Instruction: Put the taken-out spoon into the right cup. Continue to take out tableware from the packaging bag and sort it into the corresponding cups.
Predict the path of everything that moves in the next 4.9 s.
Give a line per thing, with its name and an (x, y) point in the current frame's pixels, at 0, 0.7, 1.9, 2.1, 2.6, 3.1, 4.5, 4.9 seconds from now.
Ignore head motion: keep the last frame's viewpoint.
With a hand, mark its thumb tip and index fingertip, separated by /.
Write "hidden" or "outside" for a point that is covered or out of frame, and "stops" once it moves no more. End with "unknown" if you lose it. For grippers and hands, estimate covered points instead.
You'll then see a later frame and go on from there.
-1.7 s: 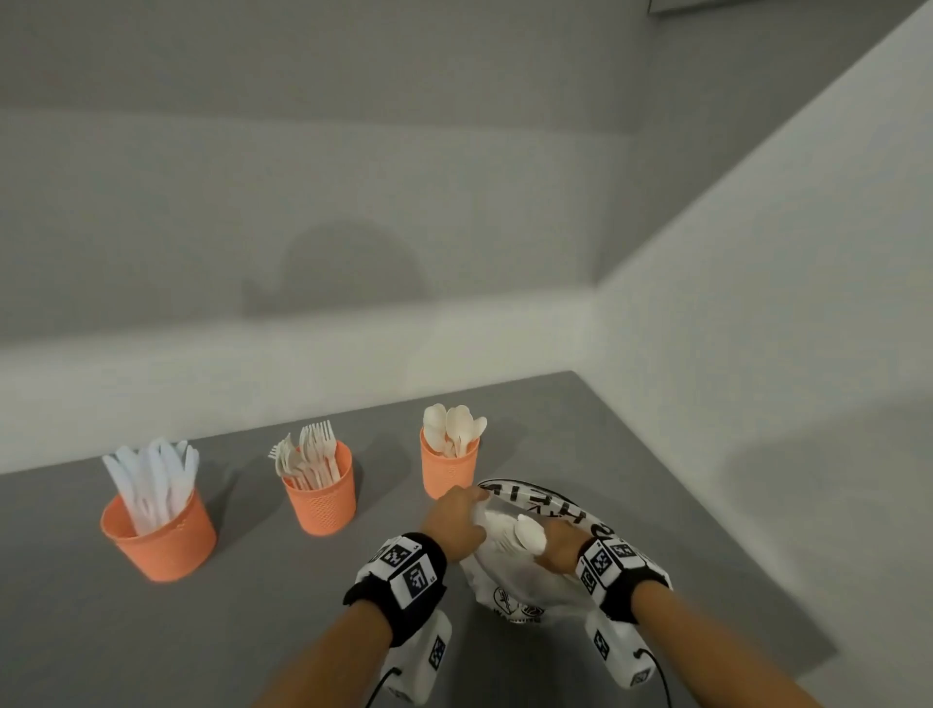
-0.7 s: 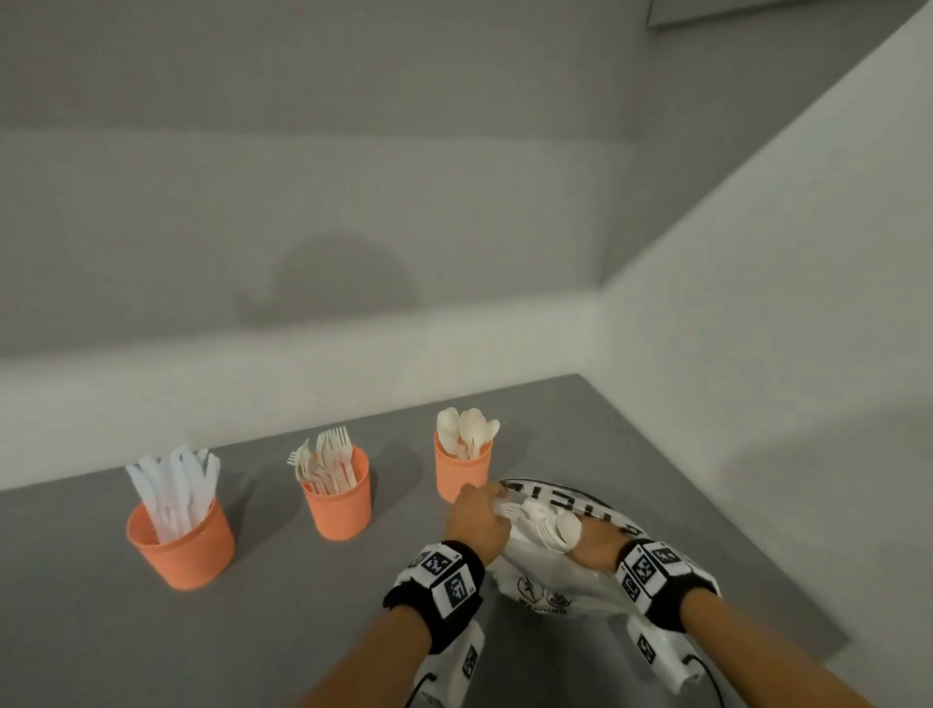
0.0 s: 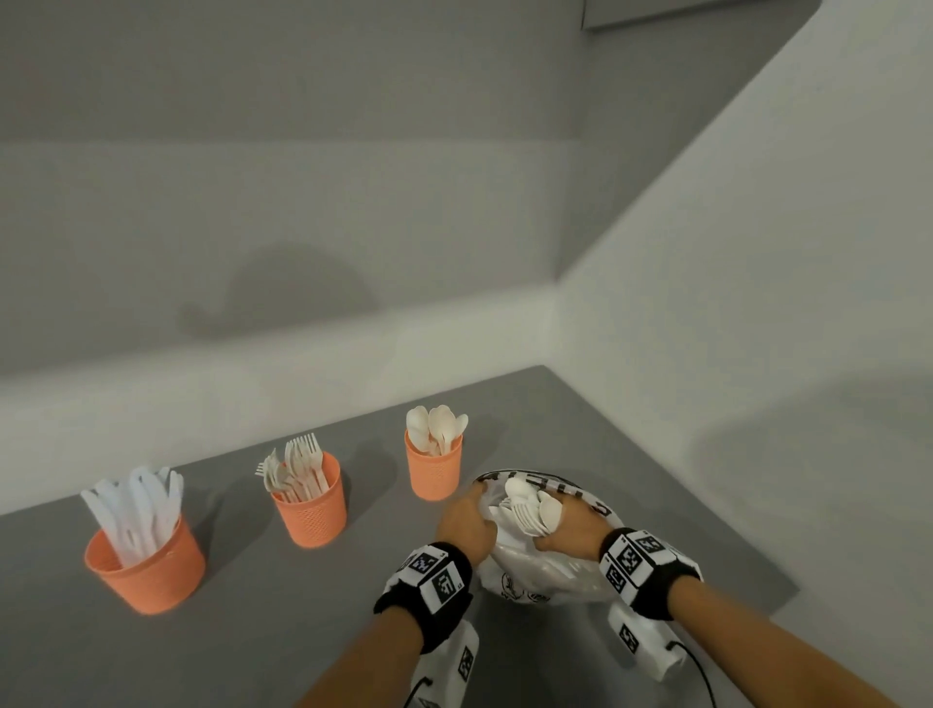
printed plastic packaging bag: (542, 562) (557, 548) stops
bunch of white plastic cutlery, mostly spoons: (531, 509) (412, 475) (290, 530) (311, 522) (296, 540) (297, 530) (317, 545) (303, 545)
small bunch of white plastic knives: hidden hidden hidden hidden hidden hidden (111, 472) (225, 489)
left hand: (484, 520)/(486, 481) (367, 521)/(416, 539) (329, 562)/(327, 581) (293, 547)/(303, 570) (273, 510)/(277, 528) (259, 493)/(256, 473) (155, 442)/(152, 459) (264, 482)/(252, 503)
right hand: (529, 546)/(524, 505) (386, 464)/(393, 462) (244, 543)/(253, 545) (269, 530)/(275, 528) (257, 557)/(250, 563) (269, 550)/(267, 544) (272, 577)/(286, 570) (254, 580)/(269, 567)

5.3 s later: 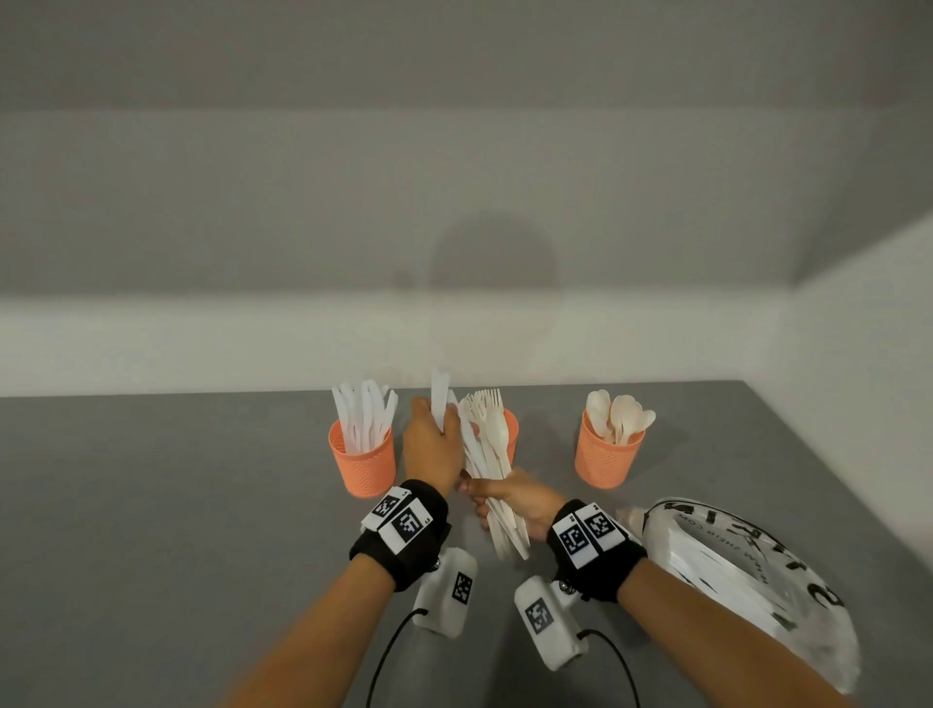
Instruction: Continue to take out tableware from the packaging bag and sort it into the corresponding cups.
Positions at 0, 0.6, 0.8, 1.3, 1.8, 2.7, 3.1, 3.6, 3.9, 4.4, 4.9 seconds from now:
bunch of white plastic cutlery, mostly spoons: (493, 476) (499, 478) (501, 478) (501, 485) (500, 476) (520, 473) (511, 473) (483, 488) (484, 478) (507, 487) (505, 488)
small bunch of white plastic knives: (440, 409) (430, 401) (437, 411) (394, 397) (351, 463) (367, 414) hidden hidden hidden hidden hidden
left hand: (446, 400)/(442, 408) (440, 385)/(444, 391) (460, 409)/(464, 416) (394, 368)/(406, 376) (350, 418)/(354, 445) (372, 393)/(366, 387) (380, 377)/(376, 366) (498, 456)/(497, 455) (489, 454)/(478, 438) (479, 418)/(479, 427) (461, 393)/(453, 401)
right hand: (454, 490)/(459, 485) (471, 480)/(480, 486) (472, 481)/(482, 488) (473, 485)/(477, 489) (479, 472)/(476, 476) (489, 467)/(508, 477) (477, 469)/(490, 478) (449, 503)/(462, 506) (462, 502)/(460, 493) (471, 492)/(486, 501) (471, 497)/(487, 508)

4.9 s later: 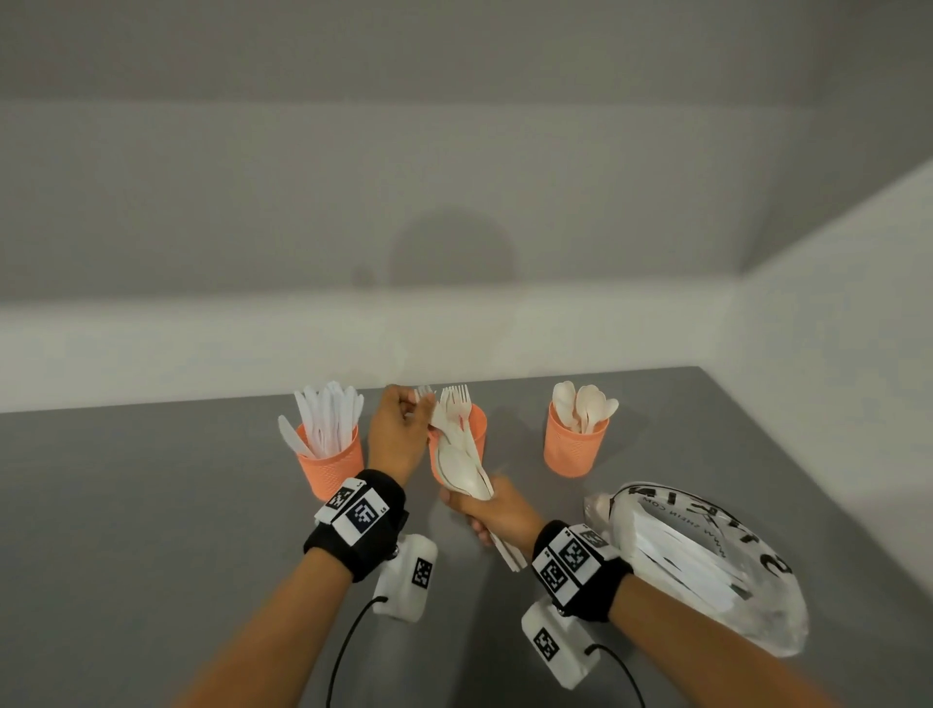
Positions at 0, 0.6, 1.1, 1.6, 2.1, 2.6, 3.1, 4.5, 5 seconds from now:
bunch of white plastic cutlery, mostly spoons: (474, 483) (471, 486) (476, 483) (477, 479) (485, 475) (487, 476) (487, 443) (594, 396) (583, 399)
small bunch of white plastic forks: hidden (398, 489) (417, 487) (408, 465) (417, 479) (427, 469) (414, 456) (469, 392) hidden
left hand: (426, 391)/(418, 399) (406, 430)/(430, 452) (440, 446)/(446, 464) (432, 439)/(439, 461) (450, 433)/(453, 452) (440, 430)/(450, 436) (418, 423)/(430, 432) (484, 378)/(485, 389) (485, 414)/(484, 412)
right hand: (440, 494)/(456, 504) (449, 457)/(442, 474) (452, 457)/(440, 478) (449, 462)/(442, 479) (458, 457)/(450, 472) (460, 457)/(451, 473) (471, 460)/(466, 442) (577, 384)/(585, 389) (580, 390)/(576, 382)

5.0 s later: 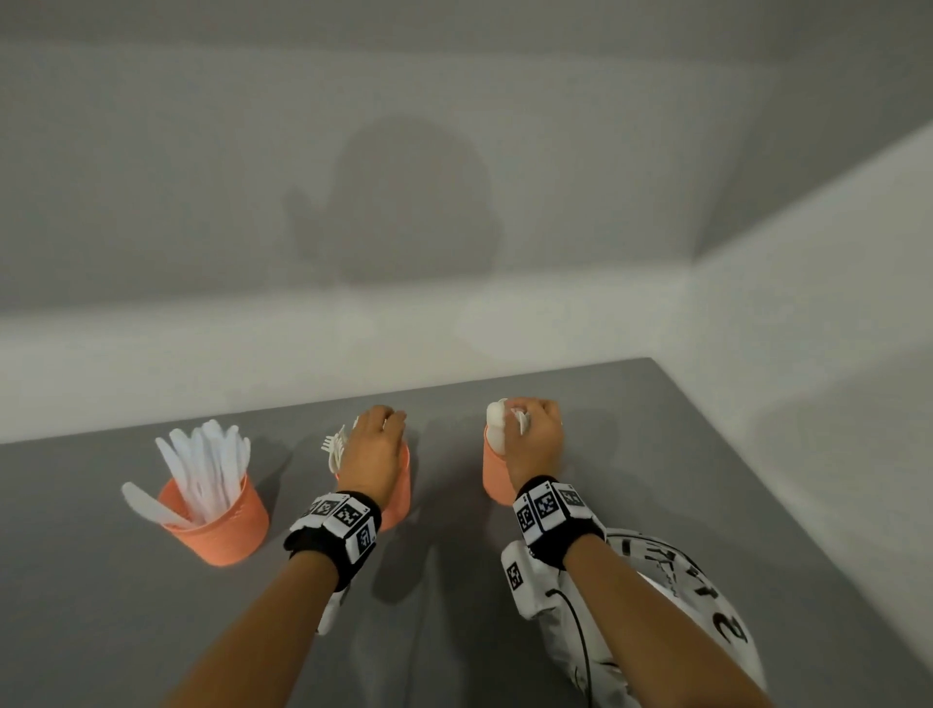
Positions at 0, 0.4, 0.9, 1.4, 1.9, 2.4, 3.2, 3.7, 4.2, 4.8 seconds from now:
printed plastic packaging bag: (668, 610) (668, 610) (668, 610) (668, 610) (632, 649) (637, 625) (622, 603) (607, 616) (609, 616) (594, 611)
left hand: (399, 452)/(403, 443) (429, 432)/(398, 393) (419, 441)/(380, 407) (454, 429)/(430, 384) (599, 601)/(605, 585) (572, 601)/(584, 542) (558, 566)/(560, 513) (539, 575)/(542, 524) (538, 566)/(538, 516) (530, 568)/(535, 517)
right hand: (513, 413)/(509, 402) (509, 395)/(526, 378) (487, 410)/(506, 389) (525, 364)/(515, 380) (625, 645)/(612, 558) (623, 630)/(614, 565) (610, 615)/(596, 560) (605, 617)/(595, 577) (601, 624)/(595, 540) (572, 623)/(581, 562)

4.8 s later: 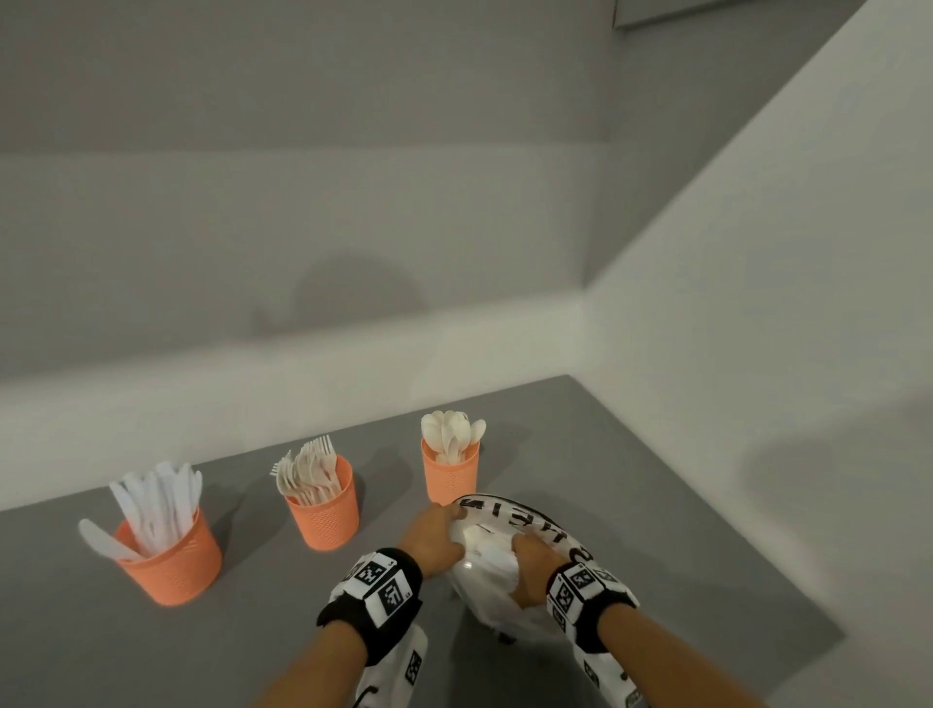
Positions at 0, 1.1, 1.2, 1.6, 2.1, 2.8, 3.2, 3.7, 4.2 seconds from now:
printed plastic packaging bag: (513, 572) (531, 577) stops
bunch of mixed white plastic cutlery: (491, 552) (510, 537) (511, 534) (519, 533) (546, 452) (350, 498) (301, 499) (233, 544) (258, 544)
left hand: (459, 547)/(463, 508) (454, 526)/(467, 498) (468, 527)/(480, 503) (480, 522)/(481, 497) (453, 499)/(470, 502) (301, 546)/(351, 562) (259, 519)/(312, 534) (263, 512)/(281, 510) (269, 505)/(280, 534)
right hand: (505, 598)/(511, 547) (508, 563)/(502, 524) (503, 559)/(500, 520) (501, 552)/(504, 536) (510, 446)/(526, 448) (311, 523)/(320, 518) (260, 530)/(287, 497) (224, 592)/(227, 557) (229, 572)/(233, 578)

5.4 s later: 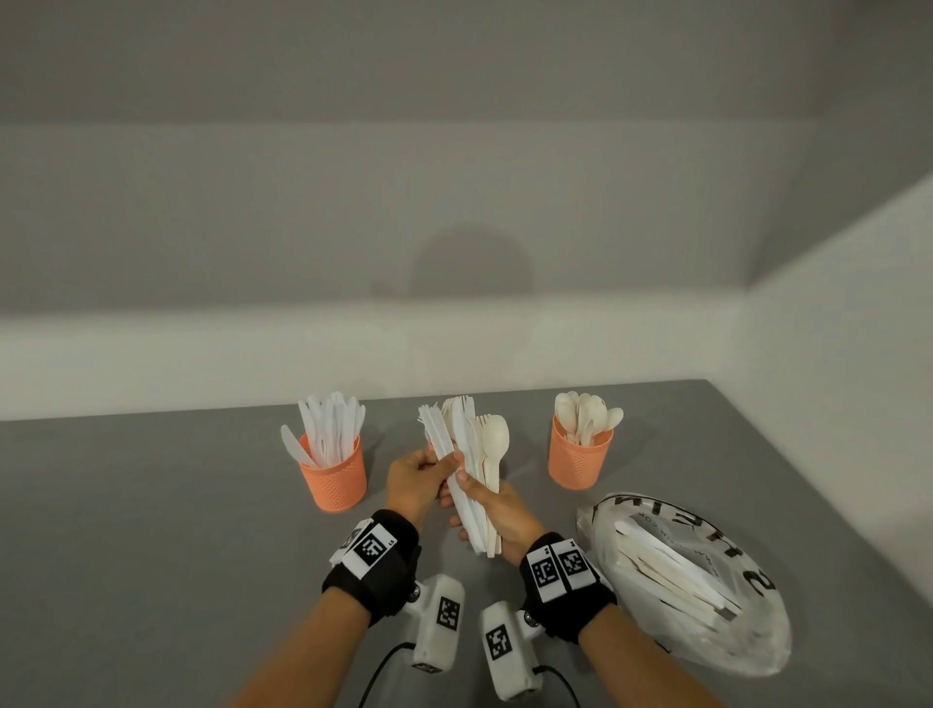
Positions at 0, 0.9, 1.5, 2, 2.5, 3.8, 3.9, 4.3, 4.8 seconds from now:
bunch of mixed white plastic cutlery: (471, 474) (487, 481) (499, 481) (496, 474) (496, 479) (458, 472) stops
small bunch of white plastic knives: (445, 455) (434, 451) (432, 461) (444, 458) (411, 472) (271, 385) (276, 376) (328, 423) hidden
left hand: (458, 453)/(454, 464) (473, 450)/(467, 467) (474, 448)/(469, 467) (460, 452)/(463, 456) (425, 444)/(431, 459) (290, 356)/(296, 393) (297, 350)/(303, 386) (339, 412)/(321, 394) (364, 399)/(349, 379)
right hand: (455, 470)/(444, 482) (462, 475)/(456, 489) (463, 478)/(459, 486) (473, 462)/(462, 473) (480, 468)/(468, 482) (460, 442)/(435, 470) (471, 436)/(433, 467) (468, 443)/(436, 470) (463, 446)/(443, 472)

